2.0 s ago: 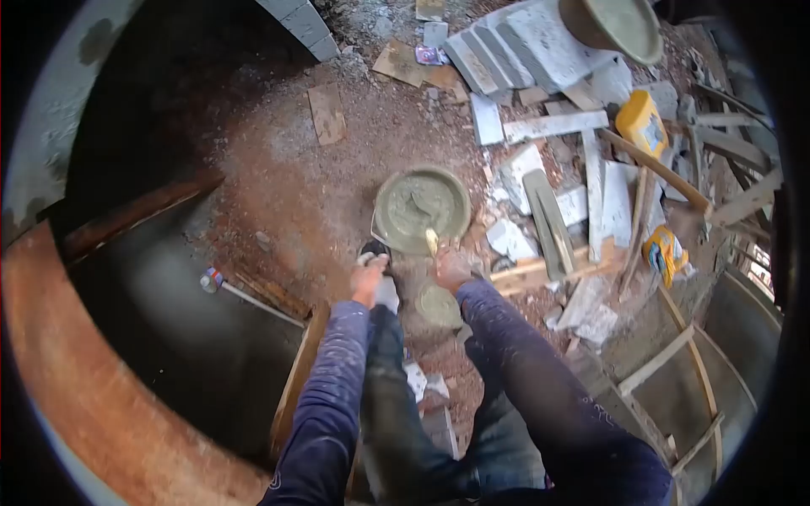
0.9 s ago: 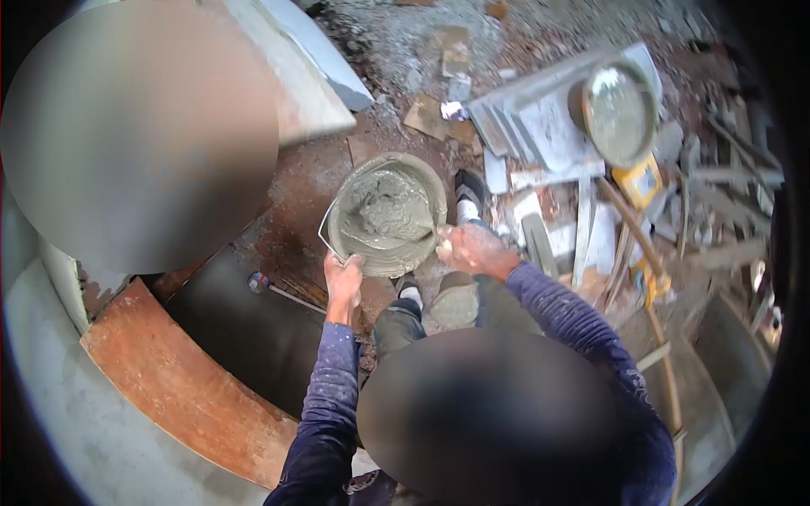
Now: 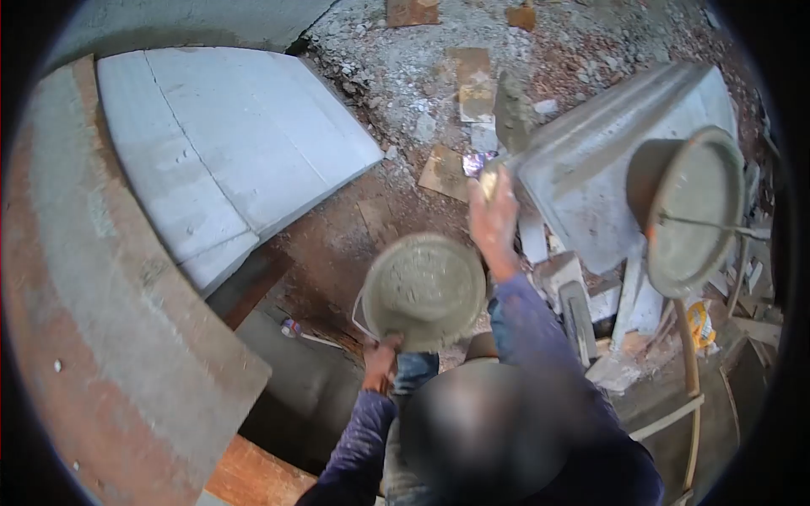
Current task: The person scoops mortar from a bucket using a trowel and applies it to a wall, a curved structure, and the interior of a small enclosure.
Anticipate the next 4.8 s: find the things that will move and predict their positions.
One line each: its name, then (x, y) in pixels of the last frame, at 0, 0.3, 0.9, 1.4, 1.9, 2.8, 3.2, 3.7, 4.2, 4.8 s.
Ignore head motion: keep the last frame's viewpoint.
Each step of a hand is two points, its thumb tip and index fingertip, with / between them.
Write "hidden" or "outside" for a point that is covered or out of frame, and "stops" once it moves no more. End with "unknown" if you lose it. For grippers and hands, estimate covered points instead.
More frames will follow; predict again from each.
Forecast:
mortar bucket with wire handle: (423, 291) (416, 309) (450, 283) (436, 240) (396, 290) (433, 191) (411, 175) (405, 273) (428, 260) (392, 182)
trowel with pale wooden handle: (504, 142) (408, 155) (501, 292) (471, 258) (419, 95) (479, 214) (445, 197) (407, 64) (482, 186) (488, 197)
left hand: (397, 335)/(391, 326) (394, 350)/(392, 343) (413, 321)/(402, 305) (409, 292)/(392, 270) (384, 339)/(379, 332) (419, 266)/(406, 249) (404, 252)/(389, 240) (399, 338)/(392, 329) (416, 328)/(408, 323) (391, 270)/(369, 250)
right hand: (469, 183)/(481, 169) (409, 208)/(416, 183) (511, 311)/(516, 292) (501, 301)/(497, 264) (397, 141)/(400, 136) (511, 245)/(512, 211) (488, 229)/(477, 196) (392, 104)/(396, 98) (519, 226)/(509, 182) (525, 236)/(523, 179)

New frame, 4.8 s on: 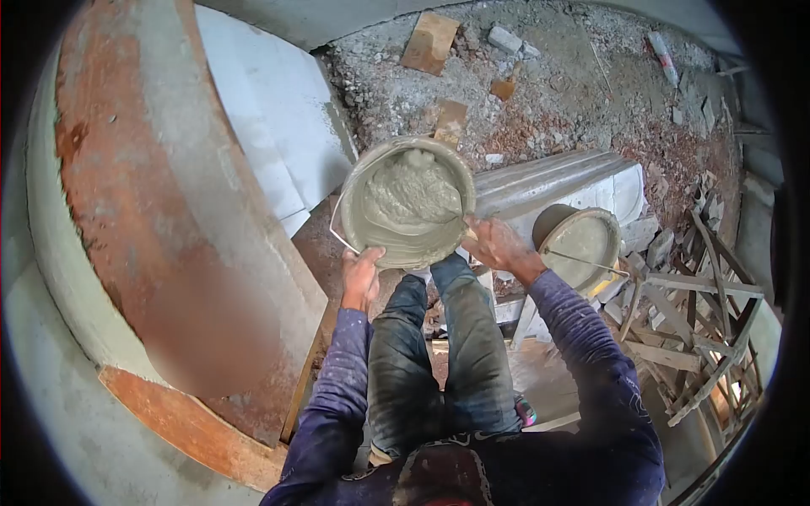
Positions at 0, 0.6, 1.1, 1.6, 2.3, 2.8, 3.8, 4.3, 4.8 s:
mortar bucket with wire handle: (408, 202) (390, 229) (392, 251) (420, 161) (398, 191) (383, 273) (416, 154) (387, 249) (400, 247)
trowel with pale wooden handle: (449, 220) (455, 84) (376, 120) (450, 164) (462, 99) (287, 50) (448, 150) (418, 68) (428, 130)
left hand: (381, 250)/(365, 235) (370, 270)/(362, 268) (377, 285)/(368, 280) (400, 205)/(391, 196) (384, 236)/(373, 231) (378, 308)/(370, 302) (399, 203)/(386, 192) (375, 289)/(364, 285) (388, 293)/(378, 289)
right hand: (465, 244)/(470, 214) (443, 116)/(450, 109) (392, 155)/(392, 136) (467, 177)/(471, 164) (472, 133)/(466, 129) (300, 90)/(299, 80) (478, 180)/(473, 156) (399, 75)/(416, 71) (439, 166)/(443, 145)

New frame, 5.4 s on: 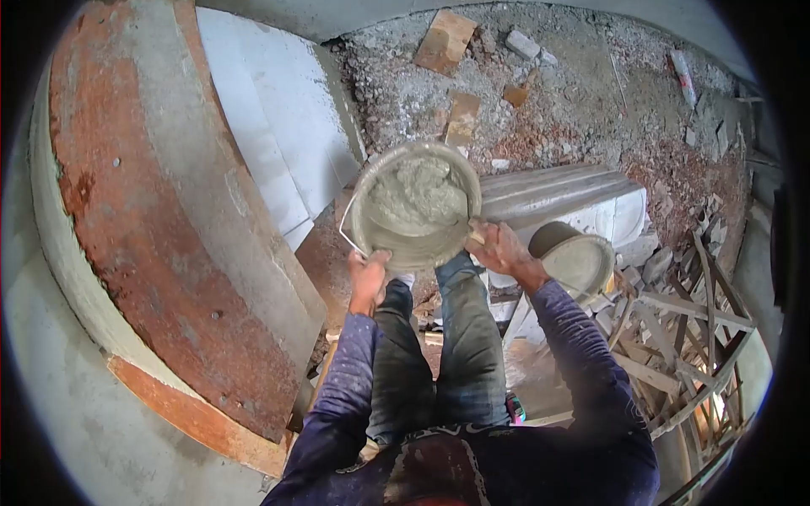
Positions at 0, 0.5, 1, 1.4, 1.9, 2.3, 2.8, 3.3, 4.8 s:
mortar bucket with wire handle: (415, 206) (390, 234) (373, 275) (399, 256) (394, 242) (365, 258) (353, 288) (381, 268) (378, 279)
trowel with pale wooden handle: (456, 225) (468, 184) (318, 75) (443, 238) (422, 264) (468, 230) (411, 200) (407, 279) (421, 276)
left hand: (388, 254)/(381, 238) (367, 276)/(356, 260) (359, 311)/(356, 311) (373, 292)/(364, 285) (364, 280)/(353, 260) (341, 295)/(331, 281) (334, 319)/(331, 311) (353, 299)/(347, 282) (351, 311)/(346, 296)
right hand: (468, 250)/(474, 226) (468, 234)/(461, 221) (324, 113)/(330, 98) (453, 263)/(461, 248) (430, 293)/(440, 272) (449, 258)/(453, 247) (395, 236)/(404, 223) (413, 299)/(420, 286) (425, 307)/(430, 295)

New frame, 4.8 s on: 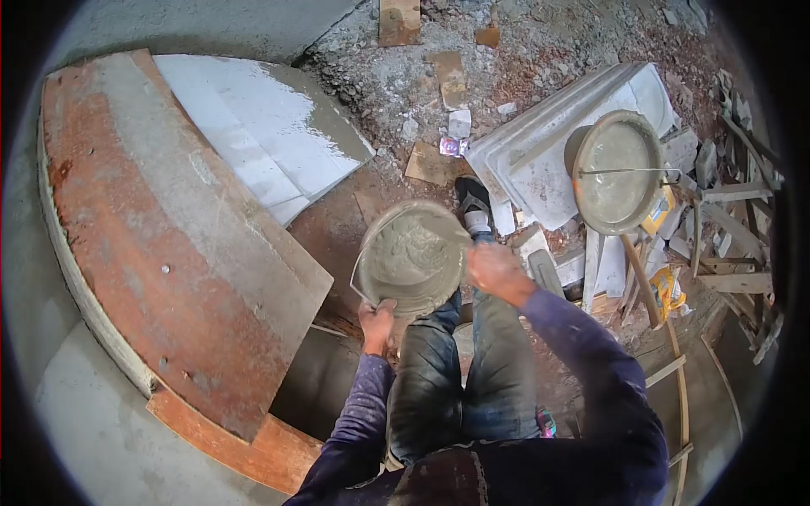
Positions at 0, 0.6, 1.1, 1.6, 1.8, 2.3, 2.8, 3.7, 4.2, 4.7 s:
mortar bucket with wire handle: (413, 258) (409, 224) (399, 276) (430, 251) (434, 242) (410, 238) (391, 301) (412, 260) (386, 297) (419, 326)
trowel with pale wooden handle: (456, 237) (455, 227) (330, 106) (485, 211) (465, 240) (457, 216) (332, 180) (438, 269) (508, 185) (432, 237)
left hand: (391, 302)/(382, 287) (387, 276)/(375, 260) (391, 322)/(383, 313) (412, 307)/(402, 295) (409, 296)/(398, 280) (383, 296)/(370, 280) (379, 342)/(372, 332) (385, 312)/(376, 289) (370, 348)/(358, 329) (406, 374)/(395, 358)
right hand: (471, 271)/(474, 257) (480, 255)/(470, 234) (341, 129)/(346, 120) (507, 253)/(507, 233) (482, 264)/(480, 240) (489, 265)/(474, 247) (356, 220)/(362, 195) (459, 304)/(460, 275) (487, 242)/(491, 225) (463, 285)/(461, 261)

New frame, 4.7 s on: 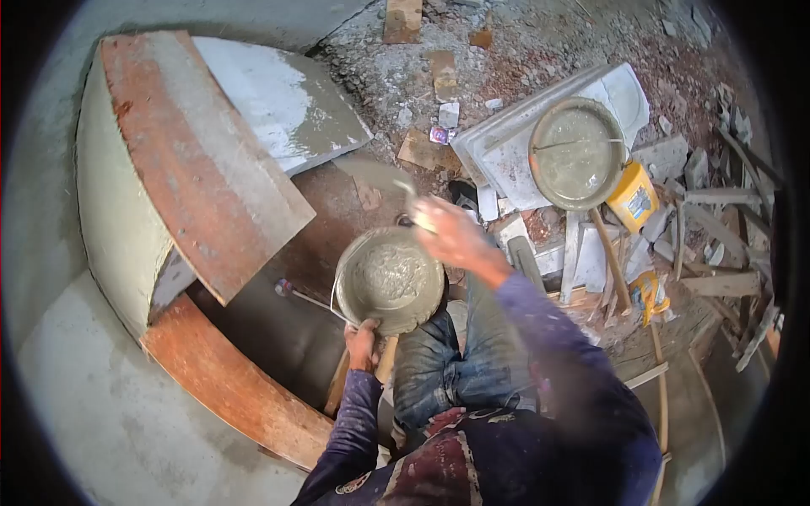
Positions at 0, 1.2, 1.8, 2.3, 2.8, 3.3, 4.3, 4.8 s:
mortar bucket with wire handle: (390, 280) (381, 278) (412, 258) (404, 227) (380, 274) (398, 259) (366, 271) (394, 228)
trowel with pale wooden handle: (395, 187) (440, 103) (460, 225) (432, 236) (421, 80) (453, 216) (416, 27) (423, 150)
left hand: (374, 322)/(367, 307) (366, 326)/(358, 307) (386, 310)/(379, 288) (377, 283)/(369, 262) (365, 323)/(359, 307) (373, 308)/(367, 287) (337, 316)/(336, 300) (364, 273)/(363, 260)
right hand: (418, 228)/(419, 210) (392, 164)/(408, 149) (482, 257)/(484, 249) (467, 270)/(462, 244) (366, 128)/(382, 116) (480, 247)/(476, 225) (363, 75)/(390, 59) (452, 186)/(448, 160)

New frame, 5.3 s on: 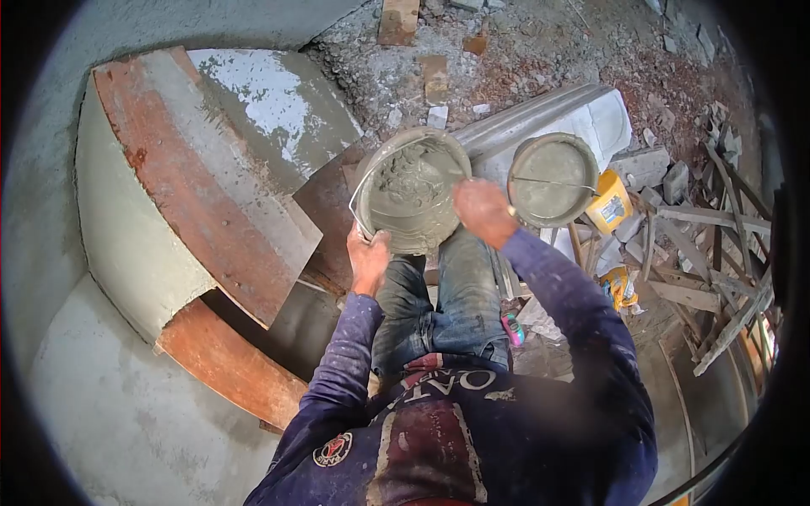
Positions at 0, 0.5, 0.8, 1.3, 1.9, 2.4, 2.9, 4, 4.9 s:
mortar bucket with wire handle: (413, 190) (390, 192) (385, 229) (391, 247) (412, 190) (402, 191) (369, 264) (400, 209) (392, 254)
trowel with pale wooden handle: (449, 177) (403, 190) (412, 52) (285, 114) (451, 192) (433, 183) (251, 52) (427, 219) (331, 91)
left hand: (385, 234)/(378, 212) (371, 244)/(363, 227) (364, 273)/(361, 264) (371, 284)/(370, 279) (385, 235)/(381, 213) (377, 237)/(372, 222) (361, 297)/(359, 290) (374, 248)/(369, 230) (371, 288)/(370, 282)
right hand: (467, 201)/(470, 191) (434, 220)/(427, 194) (383, 107)/(390, 83) (314, 171)/(309, 145) (471, 220)/(470, 195) (451, 221)/(447, 201) (267, 93)/(275, 80) (447, 248)/(448, 222) (332, 131)/(341, 110)

